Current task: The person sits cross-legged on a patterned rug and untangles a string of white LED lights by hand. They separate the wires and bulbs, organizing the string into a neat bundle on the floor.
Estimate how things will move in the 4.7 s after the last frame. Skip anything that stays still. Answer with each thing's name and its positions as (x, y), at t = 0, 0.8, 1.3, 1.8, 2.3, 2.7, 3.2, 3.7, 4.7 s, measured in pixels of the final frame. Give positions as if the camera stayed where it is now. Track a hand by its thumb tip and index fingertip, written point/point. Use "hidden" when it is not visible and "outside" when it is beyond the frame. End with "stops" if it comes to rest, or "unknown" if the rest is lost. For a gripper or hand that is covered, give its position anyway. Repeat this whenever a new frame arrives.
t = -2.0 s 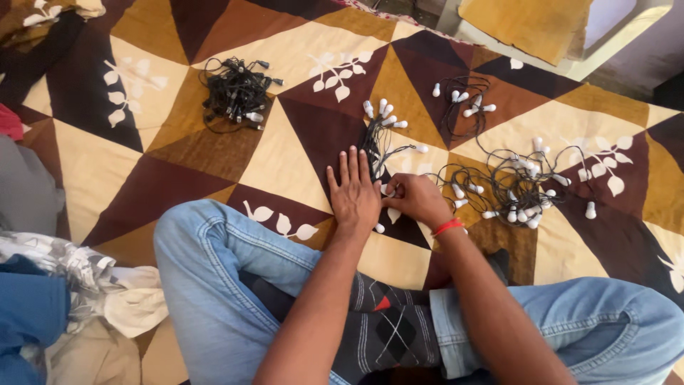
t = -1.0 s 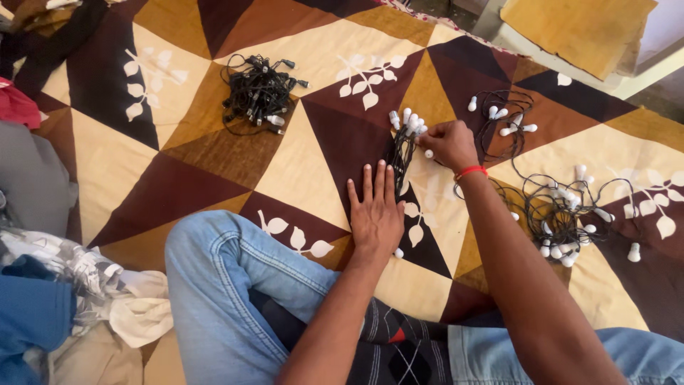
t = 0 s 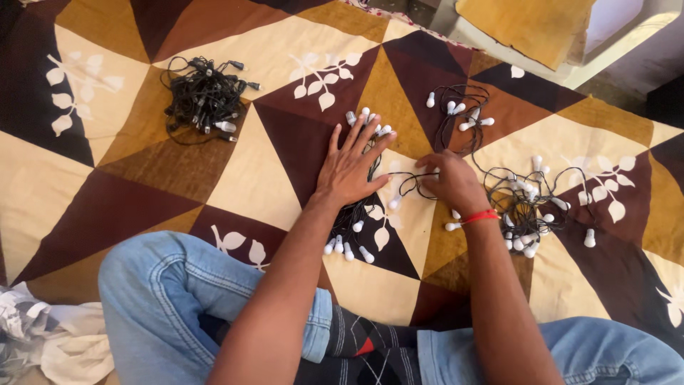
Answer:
left hand: (388, 178)/(392, 132) (370, 167)/(391, 130) (371, 169)/(394, 132) (372, 174)/(390, 137) (377, 168)/(385, 119) (375, 162)/(373, 110) (376, 144)/(397, 118) (388, 148)/(393, 121) (383, 150)/(392, 119)
right hand: (424, 181)/(419, 166) (427, 152)/(435, 154) (399, 147)/(403, 150) (398, 143)/(404, 145) (397, 146)/(402, 140) (398, 146)/(397, 142) (390, 146)/(384, 143) (395, 174)/(396, 161) (370, 235)/(365, 217)

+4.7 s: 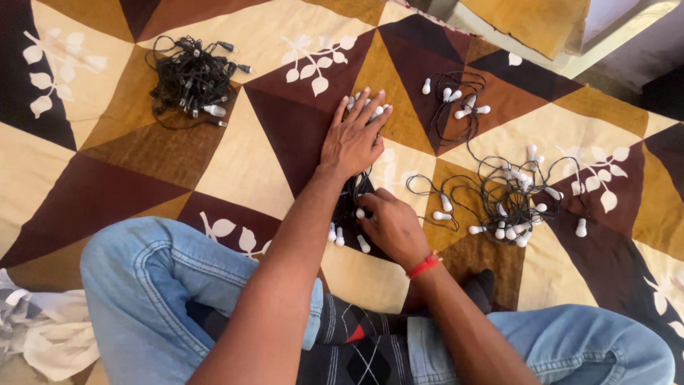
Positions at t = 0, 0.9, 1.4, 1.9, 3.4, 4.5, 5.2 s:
left hand: (379, 138)/(388, 106) (372, 142)/(382, 108) (355, 200)/(363, 171) (357, 204)/(363, 171) (367, 230)/(366, 173) (380, 142)/(384, 109) (378, 152)/(389, 112)
right hand: (366, 225)/(360, 207) (352, 236)/(351, 228) (358, 239)/(357, 230) (386, 239)/(383, 222) (416, 133)/(413, 126) (394, 139)/(393, 138) (387, 154)/(396, 127)

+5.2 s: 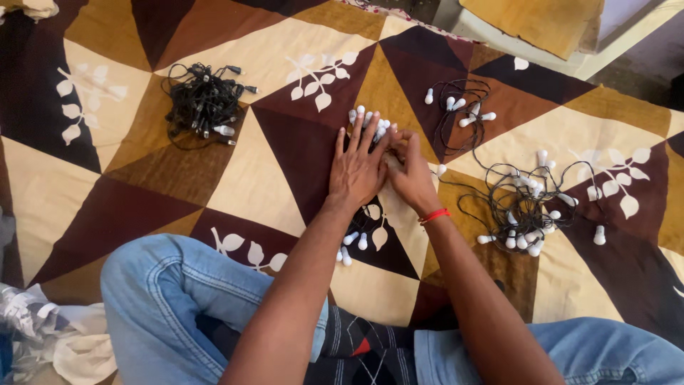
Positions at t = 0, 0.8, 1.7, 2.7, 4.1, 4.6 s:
left hand: (382, 162)/(391, 124) (388, 155)/(386, 121) (381, 155)/(390, 123) (381, 185)/(398, 168) (382, 188)/(386, 151) (355, 213)/(344, 190)
right hand: (391, 164)/(398, 138) (460, 159)/(463, 159) (381, 254)/(376, 247) (378, 241)/(373, 232) (377, 239)/(371, 234) (374, 243)/(377, 238)

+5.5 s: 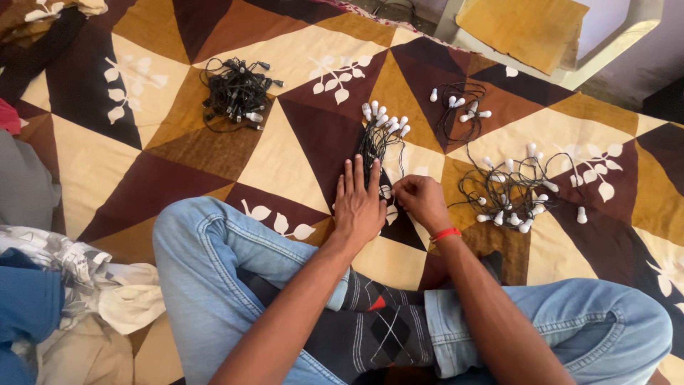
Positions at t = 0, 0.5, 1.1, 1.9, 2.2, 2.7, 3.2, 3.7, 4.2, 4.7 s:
left hand: (384, 202)/(374, 159) (385, 206)/(373, 167) (380, 202)/(378, 170) (374, 207)/(372, 175) (374, 202)/(372, 171) (370, 201)/(374, 169) (360, 151)/(351, 133) (380, 146)/(364, 138) (377, 158)/(355, 150) (369, 165)/(354, 156)
right hand: (396, 190)/(396, 192) (382, 170)/(382, 167) (371, 142)/(361, 136) (393, 149)/(374, 117) (358, 155)/(356, 144) (345, 143)/(360, 136) (388, 155)/(391, 159) (380, 164)/(379, 163) (377, 176)/(379, 177) (375, 171)/(379, 166)

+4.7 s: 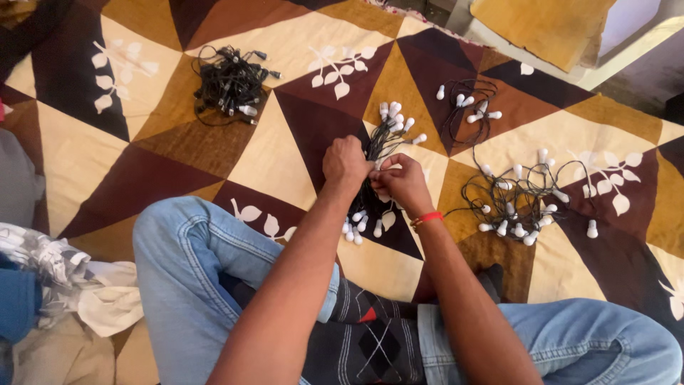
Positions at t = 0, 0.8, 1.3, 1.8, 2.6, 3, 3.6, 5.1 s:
left hand: (372, 166)/(357, 155) (373, 161)/(378, 133) (370, 167)/(377, 139) (373, 166)/(376, 140) (372, 176)/(368, 149) (369, 186)/(364, 182) (372, 205)/(362, 185) (389, 188)/(376, 145)
right hand: (379, 174)/(384, 168) (390, 145)/(392, 144) (398, 139)/(391, 130) (382, 141)/(376, 134) (385, 141)/(375, 135) (384, 142)/(370, 135) (384, 142)/(373, 137) (414, 216)/(412, 214)

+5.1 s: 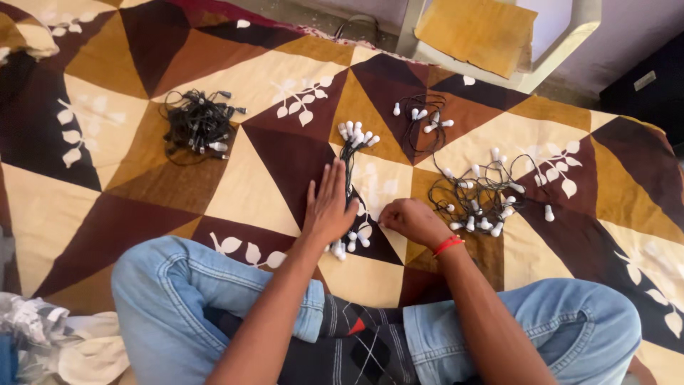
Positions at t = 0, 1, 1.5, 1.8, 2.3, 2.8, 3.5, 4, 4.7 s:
left hand: (356, 200)/(338, 161) (357, 217)/(354, 183) (356, 215)/(353, 181) unknown
right hand: (383, 223)/(381, 221) (423, 196)/(422, 192) (432, 188)/(436, 181) (450, 170)/(448, 166) (431, 207)/(444, 198) (465, 169)/(461, 172) (418, 184)/(409, 183) (403, 160)/(405, 158) (368, 134)/(372, 134)

